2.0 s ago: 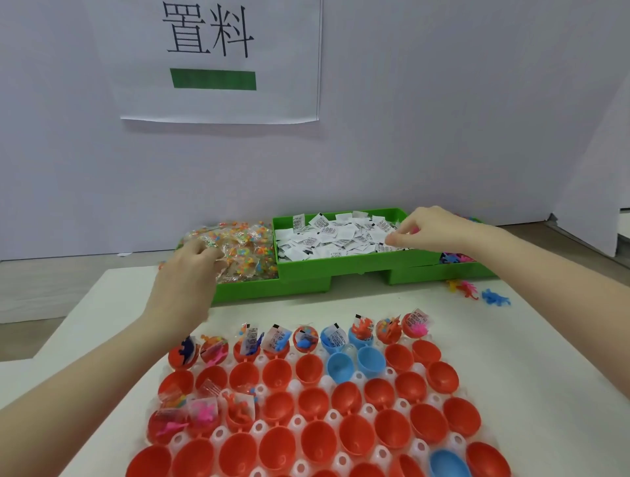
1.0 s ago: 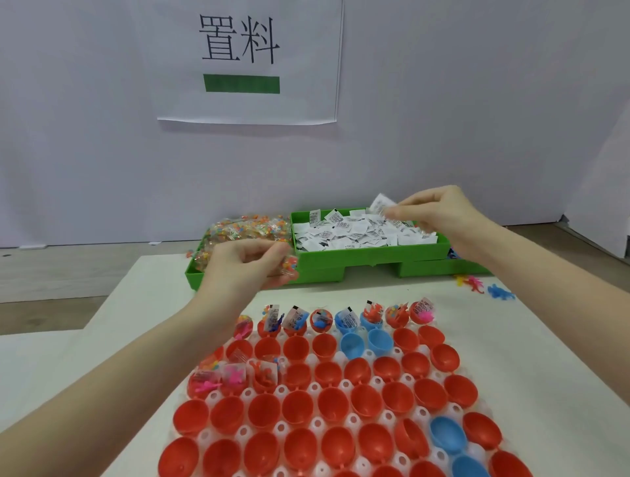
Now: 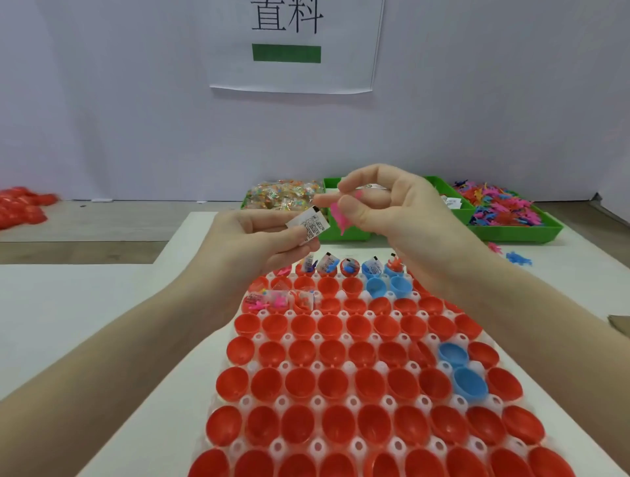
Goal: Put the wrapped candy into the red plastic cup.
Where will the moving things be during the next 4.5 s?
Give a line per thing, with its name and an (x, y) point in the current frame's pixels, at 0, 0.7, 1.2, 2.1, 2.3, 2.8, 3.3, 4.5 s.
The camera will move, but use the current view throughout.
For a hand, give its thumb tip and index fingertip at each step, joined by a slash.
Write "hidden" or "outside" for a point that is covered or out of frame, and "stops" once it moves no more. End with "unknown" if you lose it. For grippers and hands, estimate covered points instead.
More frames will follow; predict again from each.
pink plastic toy: (341, 216) (321, 226) (330, 282) (320, 301) (329, 302) stops
white paper slip: (309, 224) (328, 241) (331, 290) (331, 296) stops
clear-wrapped colorful candy: hidden hidden hidden hidden hidden hidden (266, 208) (255, 228)
left hand: (313, 234)/(319, 220) (321, 243)/(328, 219) (315, 280)/(312, 267) (320, 309)/(310, 310) (304, 245)/(292, 262) (287, 210)/(268, 225) (273, 195)/(271, 205) (265, 237)/(259, 233)
right hand: (328, 201)/(329, 190) (321, 219)/(325, 213) (334, 275)/(326, 275) (320, 300)/(320, 283) (379, 236)/(381, 236) (483, 216)/(491, 210) (499, 184)/(508, 192) (421, 203)/(441, 200)

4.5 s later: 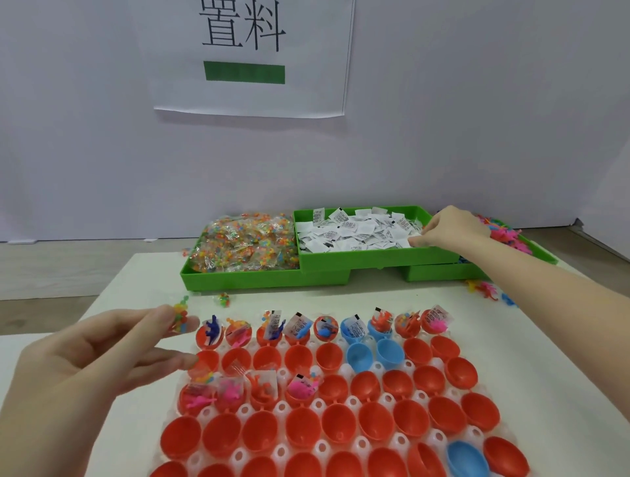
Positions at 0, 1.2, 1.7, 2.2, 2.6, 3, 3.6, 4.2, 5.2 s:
clear-wrapped colorful candy: (178, 316) (332, 380) outside outside outside (373, 449) (403, 475) outside (324, 372)
white paper slip: (414, 237) hidden hidden outside outside (412, 476) outside outside hidden
orange-red plastic toy: hidden (470, 407) (493, 432) (519, 460) outside (498, 456) outside outside hidden
left hand: (184, 345)/(193, 312) (407, 472)/(391, 418) outside outside outside outside outside outside/(348, 452) (324, 419)/(303, 397)
right hand: (405, 239)/(426, 234) (352, 440)/(312, 423) unknown

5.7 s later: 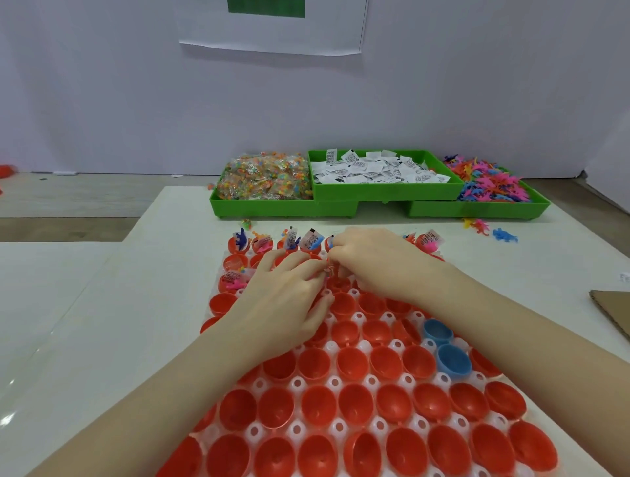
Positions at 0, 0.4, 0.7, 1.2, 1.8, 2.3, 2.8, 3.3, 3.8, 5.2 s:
clear-wrapped colorful candy: hidden hidden hidden hidden (248, 177) (250, 176) (274, 170) (306, 191) (299, 204) (321, 194)
white paper slip: hidden hidden hidden hidden hidden hidden (434, 176) (435, 154) hidden (329, 202)
left hand: (330, 295)/(315, 292) (333, 288)/(315, 294) (332, 275)/(333, 268) (266, 182)/(253, 188) (249, 170)/(243, 185) (240, 168)/(249, 187) (265, 154)/(270, 175) (300, 176)/(306, 197) (299, 193)/(306, 204) (343, 205)/(347, 198)
right hand: (345, 260)/(329, 265) (349, 265)/(337, 269) (339, 264)/(327, 270) (449, 173)/(449, 184) (478, 190)/(493, 188) (491, 157)/(482, 151) (434, 170)/(441, 176) (445, 144)/(443, 153) (425, 176)/(433, 175) (387, 172)/(352, 151)

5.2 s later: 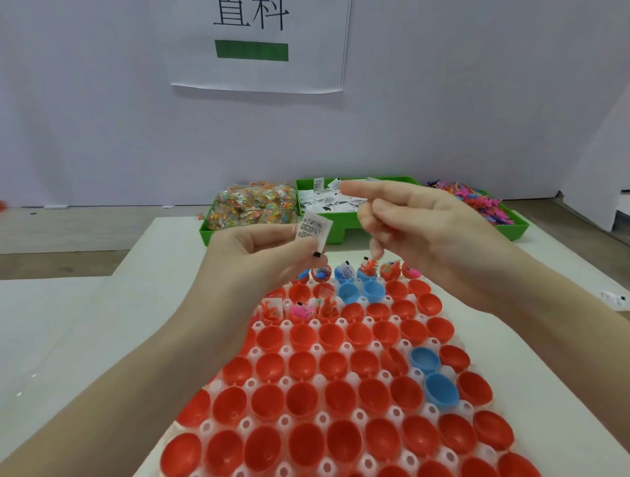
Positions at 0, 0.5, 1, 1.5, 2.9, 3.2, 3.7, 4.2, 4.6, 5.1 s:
clear-wrapped colorful candy: (300, 232) (337, 222) (342, 240) hidden hidden hidden hidden hidden hidden hidden
white paper slip: (313, 233) (345, 244) (348, 252) (356, 305) hidden hidden (350, 317) stops
orange-red plastic toy: hidden (352, 233) (348, 242) hidden hidden (352, 312) stops
clear-wrapped colorful candy: hidden hidden hidden hidden hidden hidden hidden (235, 216) (233, 207) (250, 225)
left hand: (321, 242)/(325, 235) (353, 255)/(362, 240) (343, 248)/(352, 209) (346, 304)/(341, 285) (358, 336)/(341, 323) (306, 256)/(300, 279) (242, 211)/(231, 220) (236, 215)/(232, 213) (227, 197)/(228, 197) (238, 212)/(260, 205)
right hand: (362, 209)/(328, 191) (358, 211)/(345, 210) (338, 233)/(335, 219) (347, 292)/(344, 293) (345, 305)/(341, 294) (346, 295)/(338, 284) (482, 213)/(485, 211) (461, 213)/(468, 210) (494, 206)/(491, 206) (397, 185)/(414, 198)

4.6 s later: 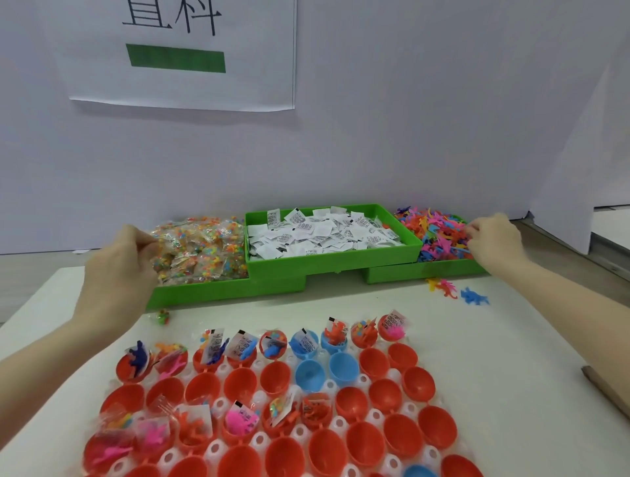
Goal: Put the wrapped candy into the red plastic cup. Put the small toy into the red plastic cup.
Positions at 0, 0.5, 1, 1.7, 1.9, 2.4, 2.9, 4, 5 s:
clear-wrapped colorful candy: (157, 254) (169, 287) (125, 349) (221, 333) (255, 327) (353, 311) hidden hidden hidden
white paper slip: hidden hidden (390, 237) (313, 316) (309, 293) (328, 354) (360, 392) hidden (340, 401)
orange-red plastic toy: hidden (404, 212) (414, 232) (407, 299) (415, 292) (421, 273) (367, 346) hidden hidden
left hand: (148, 242)/(150, 242) (151, 269)/(181, 259) (96, 330)/(139, 321) (315, 293)/(357, 309) (330, 325)/(353, 277) (348, 355)/(358, 329) (386, 392)/(399, 360) (357, 443)/(320, 421) (357, 459)/(319, 398)
right hand: (473, 234)/(469, 234) (365, 217)/(386, 231) (392, 235)/(390, 238) (305, 311)/(284, 296) (304, 284)/(283, 270) (449, 284)/(341, 242) (365, 375)/(355, 393) (349, 398)/(333, 383) (343, 389)/(327, 378)

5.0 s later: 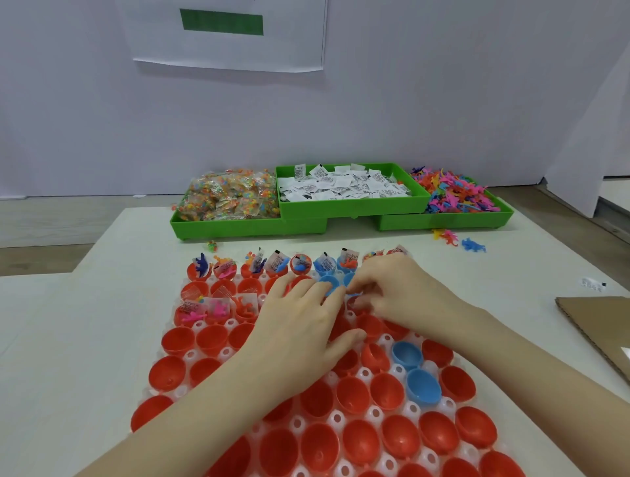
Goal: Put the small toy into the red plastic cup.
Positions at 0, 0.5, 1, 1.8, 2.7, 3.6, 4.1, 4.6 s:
clear-wrapped colorful candy: hidden hidden hidden (205, 204) (199, 195) (301, 218) hidden hidden
white paper slip: hidden hidden hidden hidden (389, 195) (348, 179) (389, 230) (360, 213)
left hand: (363, 327)/(336, 301) (227, 204)/(209, 217) (217, 211)/(209, 209) (187, 208)/(193, 208) (187, 185)/(195, 186) (297, 209)/(303, 207) (397, 208)/(421, 211) (365, 219)/(374, 196)
right hand: (355, 296)/(343, 290) (445, 200)/(450, 203) (446, 201)/(453, 198) (445, 180)/(438, 174) (379, 195)/(373, 193) (346, 170)/(340, 174) (386, 215)/(368, 203) (453, 200)/(443, 173)

